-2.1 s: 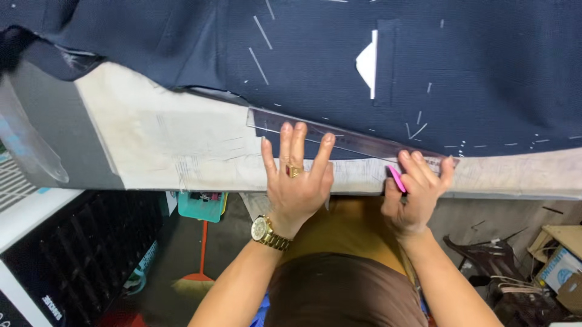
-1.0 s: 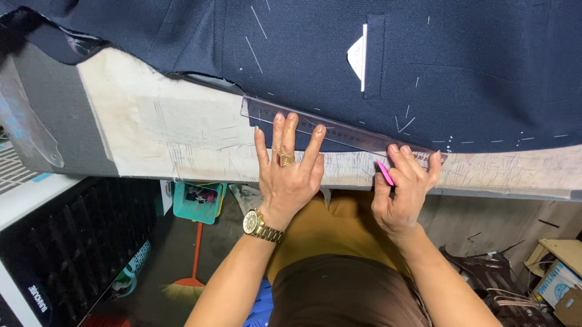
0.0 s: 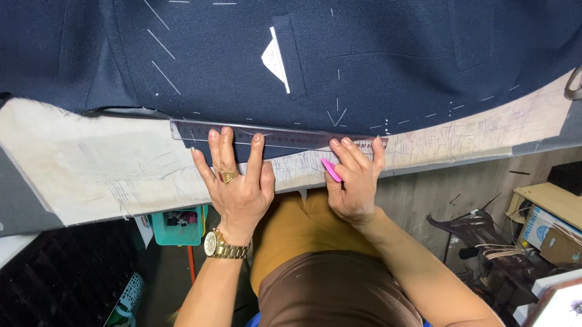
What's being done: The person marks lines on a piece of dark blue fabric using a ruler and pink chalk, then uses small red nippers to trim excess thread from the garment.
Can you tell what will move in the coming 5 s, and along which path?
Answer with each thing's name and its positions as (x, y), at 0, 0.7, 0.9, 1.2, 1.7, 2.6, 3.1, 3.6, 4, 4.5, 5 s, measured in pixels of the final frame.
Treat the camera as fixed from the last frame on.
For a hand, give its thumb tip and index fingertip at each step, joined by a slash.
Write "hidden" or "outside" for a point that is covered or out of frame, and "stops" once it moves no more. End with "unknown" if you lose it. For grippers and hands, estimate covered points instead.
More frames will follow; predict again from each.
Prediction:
clear plastic ruler: (281, 138) (281, 138) (280, 137) (281, 137) (278, 140) (276, 139) (267, 142) (259, 143) (258, 148) (257, 151) (255, 153)
pink tailor's chalk: (331, 171) (330, 169) (330, 170) (330, 169) (328, 168) (328, 168) (302, 154) (179, 122) (164, 124) (172, 123) (198, 120)
left hand: (264, 161)/(262, 134) (264, 160)/(262, 134) (264, 160)/(262, 134) (264, 160)/(261, 134) (260, 161)/(255, 137) (256, 166)/(255, 139) (256, 175)/(256, 145) (259, 171)/(259, 149) (257, 174)/(252, 145) stops
right hand: (322, 168)/(329, 169) (322, 170)/(329, 168) (322, 170)/(330, 168) (322, 168)/(330, 168) (320, 169)/(328, 170) (320, 168)/(328, 168) (297, 163)/(295, 155) (185, 129)/(181, 123) (173, 128)/(170, 125) (184, 127)/(183, 126) (209, 128)/(210, 125)

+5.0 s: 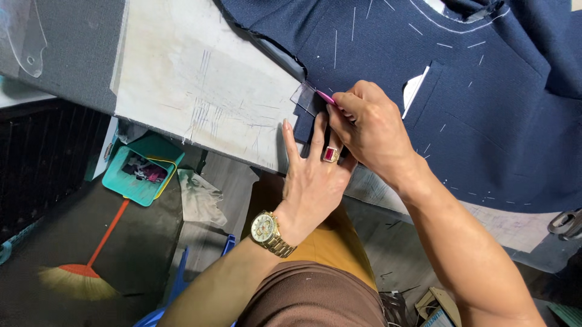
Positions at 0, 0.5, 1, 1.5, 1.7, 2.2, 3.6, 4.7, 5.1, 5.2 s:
clear plastic ruler: (358, 151) (362, 147) (366, 147) (374, 149) (375, 151) (351, 175) (350, 141) (315, 126) (308, 127) (308, 126)
pink tailor's chalk: (326, 98) (344, 114) (375, 141) (412, 171) (427, 183) (469, 226) (332, 209) (292, 205) (287, 206) (286, 206)
left hand: (344, 167)/(356, 146) (347, 166)/(356, 150) (343, 167)/(364, 147) (340, 167)/(371, 145) (341, 167)/(374, 144) (328, 191)/(346, 175) (332, 228)/(340, 191) (290, 206)/(296, 204) (284, 207)/(290, 203) (283, 206)/(290, 203)
right hand: (331, 110)/(334, 108) (347, 127)/(352, 123) (377, 152)/(381, 149) (418, 182)/(419, 178) (432, 194)/(436, 193) (464, 234)/(461, 234) (336, 206)/(329, 201) (308, 118)/(320, 96) (299, 135)/(315, 95) (298, 136)/(314, 96)

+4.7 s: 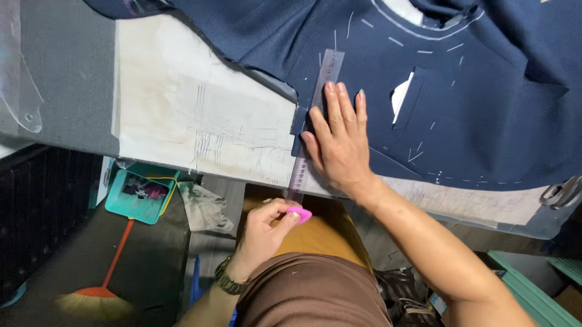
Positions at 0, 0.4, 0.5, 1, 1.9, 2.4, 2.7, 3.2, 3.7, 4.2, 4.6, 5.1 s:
pink tailor's chalk: (299, 214) (294, 215) (293, 215) (271, 204) (234, 138) (235, 138) (236, 135) (232, 134) (236, 130) (298, 100) (302, 94) (295, 110)
left hand: (298, 215)/(303, 213) (292, 216)/(297, 211) (291, 216)/(297, 212) (272, 206)/(275, 205) (231, 139)/(234, 136) (232, 139)/(233, 135) (234, 137)/(235, 132) (229, 137)/(226, 132) (236, 133)/(231, 124) (298, 107)/(295, 91) (299, 99)/(298, 84) (292, 116)/(293, 102)
right hand: (304, 133)/(312, 111) (298, 150)/(308, 113) stops

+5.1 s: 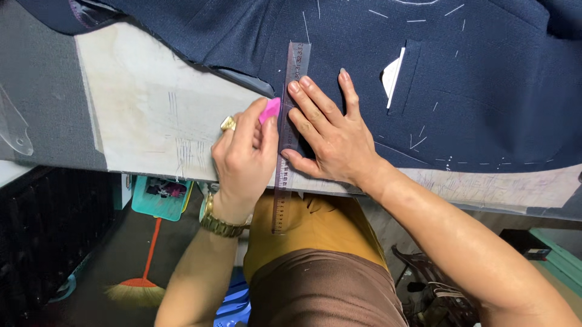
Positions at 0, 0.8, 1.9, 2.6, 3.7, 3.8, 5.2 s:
clear plastic ruler: (288, 138) (289, 142) (134, 278) (185, 121) (177, 113) (184, 116) (265, 172)
pink tailor's chalk: (270, 110) (263, 170) (341, 66) (327, 150) (332, 136) (372, 85) (356, 87)
dark blue jacket: (391, 59) (391, 59) (391, 59) (391, 59) (391, 59) (391, 59) (454, 21)
left hand: (269, 116)/(266, 102) (263, 175)/(257, 163) outside (230, 113)/(251, 105) (233, 107)/(251, 97) (223, 101)/(236, 88) (285, 140)/(290, 118)
right hand: (280, 150)/(292, 111) (281, 152)/(295, 113) (348, 82)/(340, 63) (321, 153)/(319, 145) (331, 136)/(330, 136) (372, 90)/(362, 94) (355, 95)/(354, 89)

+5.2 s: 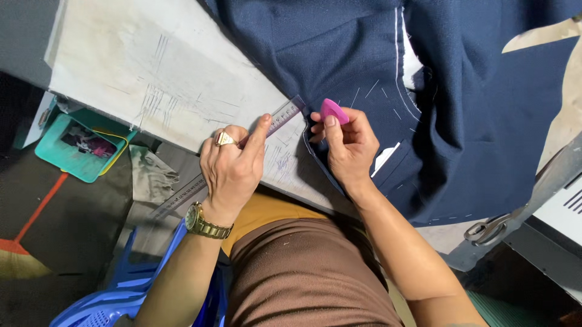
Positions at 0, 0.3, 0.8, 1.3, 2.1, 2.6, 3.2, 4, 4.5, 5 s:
clear plastic ruler: (231, 157) (231, 156) (230, 157) (228, 160) (227, 154) (226, 158) (225, 158) (237, 153) (221, 139) (225, 155)
pink tailor's chalk: (333, 112) (333, 112) (320, 109) (321, 107) (324, 117) (314, 104) (303, 95) (376, 109) (324, 110) (319, 103)
dark blue jacket: (418, 91) (416, 94) (416, 94) (416, 89) (423, 88) (417, 86) (416, 83) (425, 79) (417, 81) (414, 84)
left hand: (259, 134)/(271, 116) (261, 133)/(271, 115) (261, 133)/(272, 114) (260, 134)/(272, 115) (254, 126)/(264, 105) (253, 131)/(261, 110) (252, 130)/(262, 109) (274, 122)/(286, 104) (248, 107)/(255, 84) (254, 128)/(264, 108)
right hand: (330, 118)/(330, 113) (329, 118)/(329, 113) (319, 115)/(324, 101) (321, 111)/(318, 105) (321, 121)/(317, 116) (311, 107)/(308, 102) (302, 101)/(298, 92) (368, 113)/(366, 109) (326, 112)/(321, 108) (319, 109)/(315, 102)

